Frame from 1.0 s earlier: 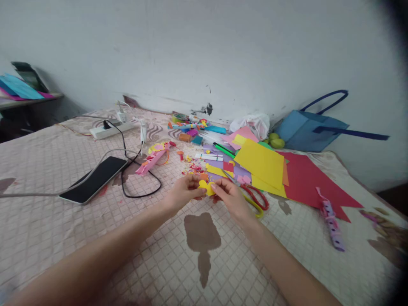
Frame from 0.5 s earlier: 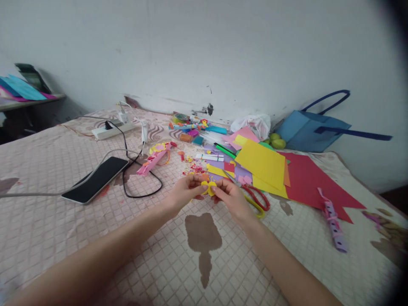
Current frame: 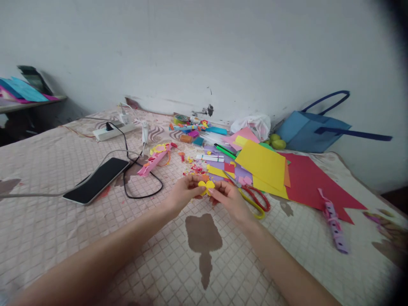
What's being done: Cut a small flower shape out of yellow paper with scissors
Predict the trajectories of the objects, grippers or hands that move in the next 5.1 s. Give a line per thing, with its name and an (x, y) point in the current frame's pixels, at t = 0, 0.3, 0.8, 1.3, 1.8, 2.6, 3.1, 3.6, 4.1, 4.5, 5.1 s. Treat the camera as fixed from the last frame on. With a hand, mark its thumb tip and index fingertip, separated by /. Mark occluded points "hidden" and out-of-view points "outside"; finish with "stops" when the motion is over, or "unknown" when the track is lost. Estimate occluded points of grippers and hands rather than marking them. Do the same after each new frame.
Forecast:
yellow paper flower: (206, 187) (206, 188) (204, 187) (201, 182) (190, 170) (183, 187) (169, 190) (184, 201) (194, 200) (197, 197) (181, 190)
pink decorated paper strip: (153, 162) (153, 162) (153, 162) (153, 162) (153, 162) (153, 162) (153, 162) (153, 162) (155, 158) (162, 160) (166, 180)
left hand: (209, 188)/(206, 183) (209, 191)/(206, 185) (208, 189)/(204, 183) (203, 183)/(201, 178) (188, 170)/(189, 161) (180, 187)/(182, 176) (167, 191)/(168, 181) (167, 187)/(167, 177) (155, 167)/(150, 158) (154, 168)/(155, 156) (165, 181)/(166, 179)
right hand: (209, 189)/(209, 190) (213, 183)/(211, 190) (209, 187)/(211, 193) (216, 183)/(212, 191) (220, 185)/(213, 195) (217, 188)/(213, 197) (205, 196)/(202, 204) (187, 200)/(191, 206) (197, 200)/(200, 206) (200, 197)/(205, 204) (184, 189)/(188, 194)

